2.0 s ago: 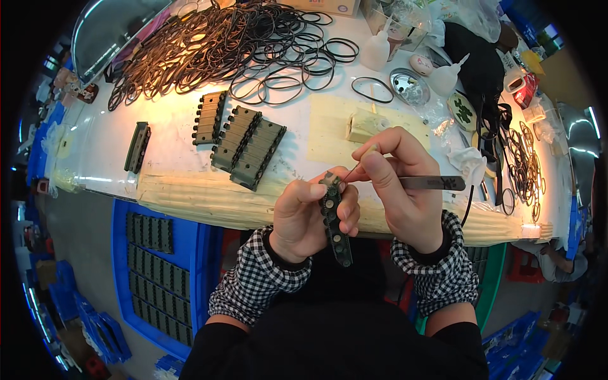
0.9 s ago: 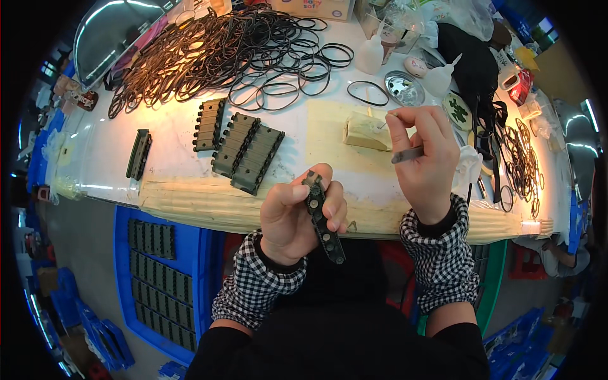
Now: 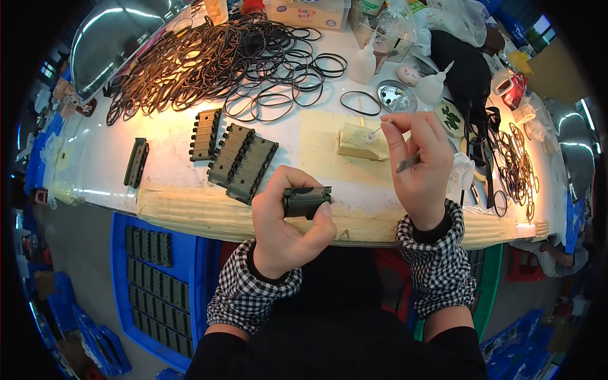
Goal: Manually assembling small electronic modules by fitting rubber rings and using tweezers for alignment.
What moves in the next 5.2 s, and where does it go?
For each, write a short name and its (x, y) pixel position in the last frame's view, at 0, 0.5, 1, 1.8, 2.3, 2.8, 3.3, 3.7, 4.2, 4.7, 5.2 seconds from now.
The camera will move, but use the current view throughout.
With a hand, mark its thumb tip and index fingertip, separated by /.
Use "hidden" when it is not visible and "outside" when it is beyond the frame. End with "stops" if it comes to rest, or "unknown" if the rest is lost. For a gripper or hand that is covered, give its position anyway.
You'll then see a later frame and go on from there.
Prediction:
green model tank chassis: (306, 201) (321, 204) (323, 204) (323, 204) (324, 203) (324, 202) (309, 199) (292, 201) (294, 208) (301, 215) (323, 235)
metal tweezers: (409, 162) (418, 219) (412, 220) (432, 167) (427, 217) (413, 221) (424, 172) (390, 159) (395, 225) (386, 229) (406, 229)
needle glue applicator: (382, 126) (365, 185) (360, 188) (389, 130) (376, 179) (361, 187) (386, 128) (371, 129) (372, 138) stops
left hand: (325, 208)/(312, 190) (338, 208)/(322, 191) (339, 207)/(323, 190) (337, 209)/(321, 192) (340, 206)/(323, 192) (340, 205)/(323, 190) (328, 203)/(310, 187) (314, 206)/(293, 185) (314, 213)/(294, 191) (323, 222)/(303, 199) (297, 203)/(317, 201)
right hand: (388, 130)/(390, 125) (363, 181)/(367, 176) (356, 187)/(362, 181) (394, 131)/(396, 129) (376, 171)/(378, 165) (362, 187)/(362, 180) (392, 131)/(394, 129) (375, 138)/(379, 129) (344, 208)/(344, 180) (332, 226)/(335, 209) (352, 206)/(350, 203)

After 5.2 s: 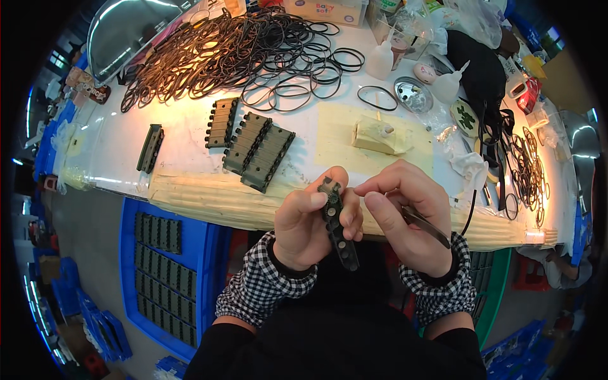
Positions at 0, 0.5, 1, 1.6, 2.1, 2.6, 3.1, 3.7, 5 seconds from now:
green model tank chassis: (336, 225) (331, 226) (275, 218) (219, 209) (219, 206) (220, 212) (265, 228) (275, 237) (281, 246)
metal tweezers: (420, 222) (414, 222) (348, 114) (199, 68) (214, 56) (264, 70) (401, 138) (410, 211) (414, 191)
black rubber track ring: hidden hidden hidden hidden hidden (242, 45) (309, 162) (328, 180) (363, 198)
left hand: (312, 191)/(332, 191) (309, 192)/(331, 189) (254, 197)/(276, 188) (203, 203)/(221, 189) (204, 197)/(225, 181) (195, 201)/(221, 174) (233, 218)/(287, 175) (231, 217)/(295, 167) (257, 232)/(315, 178)
right hand: (367, 196)/(365, 194) (363, 201)/(363, 195) (313, 94)/(318, 86) (204, 56)/(202, 52) (224, 39)/(215, 40) (264, 38)/(261, 30) (341, 174)/(330, 155) (357, 204)/(351, 188) (371, 181)/(371, 206)

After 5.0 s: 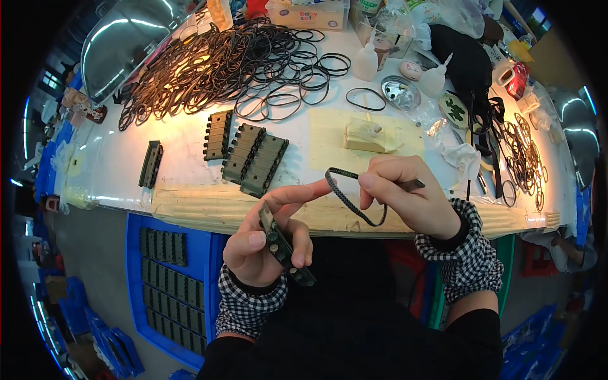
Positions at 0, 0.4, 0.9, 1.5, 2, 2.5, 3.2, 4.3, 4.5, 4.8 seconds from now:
green model tank chassis: (281, 248) (283, 254) (282, 255) (307, 247) (305, 203) (312, 207) (311, 194) (314, 197) (310, 193) (305, 203)
metal tweezers: (407, 186) (410, 181) (413, 172) (413, 205) (422, 175) (381, 198) (377, 197) (371, 193) (359, 209) (395, 213)
black rubber track ring: (356, 197) (349, 202) (351, 202) (346, 186) (362, 157) (315, 174) (328, 167) (333, 177) (329, 175) (318, 180)
left hand: (257, 236)/(310, 181) (251, 243)/(316, 188) (253, 247)/(315, 187) (318, 267)/(341, 205) (275, 189)/(297, 161) (288, 185)/(304, 158) (324, 203)/(283, 156) (331, 205)/(279, 158) (326, 201)/(279, 153) (297, 199)/(300, 153)
right hand: (363, 180)/(366, 204) (367, 174)/(359, 211) (369, 168)/(359, 206) (367, 186)/(364, 190) (374, 170)/(360, 165) (329, 197)/(330, 186) (330, 196)/(333, 191) (339, 199)/(346, 195) (334, 195)/(340, 191) (345, 179)/(347, 167)

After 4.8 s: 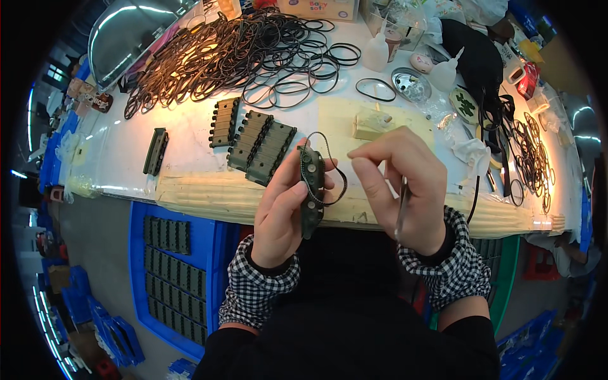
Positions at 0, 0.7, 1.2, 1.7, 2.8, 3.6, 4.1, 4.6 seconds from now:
green model tank chassis: (312, 192) (334, 212) (337, 208) (348, 207) (352, 204) (349, 191) (346, 203) (347, 207)
metal tweezers: (403, 204) (401, 202) (392, 228) (407, 221) (399, 238) (406, 216) (396, 219) (405, 219)
black rubber track ring: (325, 169) (344, 209) (344, 211) (348, 210) (355, 202) (353, 194) (357, 194) (360, 200)
left hand: (303, 187)/(308, 142) (329, 194)/(349, 169) (331, 196)/(353, 171) (345, 200)/(360, 170) (352, 212)/(362, 180) (349, 188)/(340, 144) (343, 183)/(339, 150) (349, 190)/(341, 154)
right hand: (353, 168)/(355, 156) (355, 184)/(352, 174) (357, 192)/(355, 182) (361, 193)/(362, 183) (364, 198)/(362, 188) (365, 184)/(362, 172) (364, 184)/(357, 170) (369, 187)/(359, 174)

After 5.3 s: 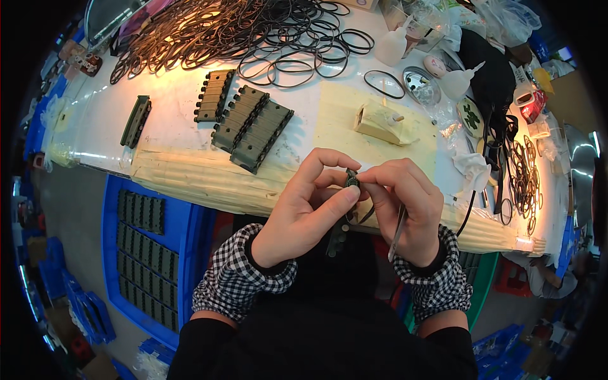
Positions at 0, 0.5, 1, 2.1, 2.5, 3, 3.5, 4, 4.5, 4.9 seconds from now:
green model tank chassis: (342, 214) (342, 210) (343, 215) (329, 168) stops
metal tweezers: (398, 228) (393, 236) (388, 236) (377, 248) (371, 238) (344, 264) (380, 247) (375, 207) (362, 219) (391, 207)
black rubber track ring: (359, 203) (355, 201) (354, 203) (335, 169) (333, 169) stops
left hand: (353, 195)/(354, 165) (348, 187)/(351, 157) (345, 189)/(346, 164) (319, 135)/(324, 121) (323, 134)/(326, 119) (326, 131)/(329, 117) (323, 134)/(325, 119) stops
right hand: (368, 186)/(366, 176) (363, 190)/(361, 178) (363, 192)/(358, 179) (347, 214)/(348, 205) (346, 211)/(348, 202) (348, 228)/(340, 209) (351, 213)/(357, 208) (341, 204)/(348, 204) (336, 218)/(346, 215) (355, 195)/(359, 197)

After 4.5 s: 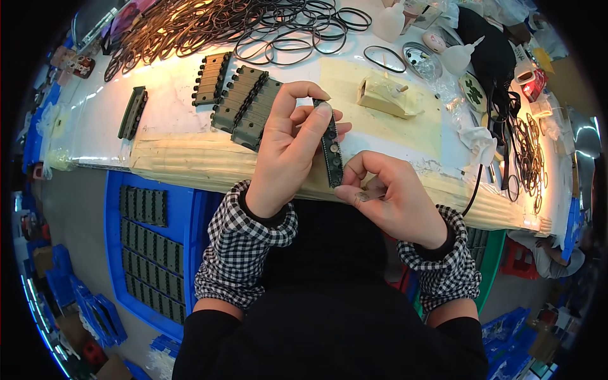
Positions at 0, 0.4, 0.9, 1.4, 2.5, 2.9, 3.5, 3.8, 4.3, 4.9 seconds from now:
green model tank chassis: (331, 144) (334, 143) (351, 179) (359, 168) (355, 162) (355, 165) (352, 167) (350, 170) (349, 162) (340, 140)
metal tweezers: (371, 194) (400, 180) (421, 154) (423, 166) (425, 181) (430, 182) (421, 201) (424, 194) (427, 184) (398, 184)
black rubber track ring: (331, 146) (335, 145) (351, 183) (358, 170) (352, 167) (351, 170) (350, 171) (348, 173) (346, 168) (340, 145)
left hand: (321, 110)/(323, 93) (323, 111)/(325, 94) (356, 160)/(331, 82) (353, 170)/(359, 130) (350, 171)/(353, 145) (348, 172)/(352, 149) (347, 175)/(348, 154) (346, 176)/(347, 157) (336, 173)/(339, 152) (338, 151)/(330, 133)
right hand: (343, 194)/(354, 190) (362, 169)/(366, 171) (376, 144)/(360, 128) (378, 165)/(379, 159) (374, 164)/(366, 140) (374, 167)/(369, 149) (370, 175)/(365, 149) (370, 177)/(364, 151) (378, 165)/(375, 149) (373, 176)/(381, 153)

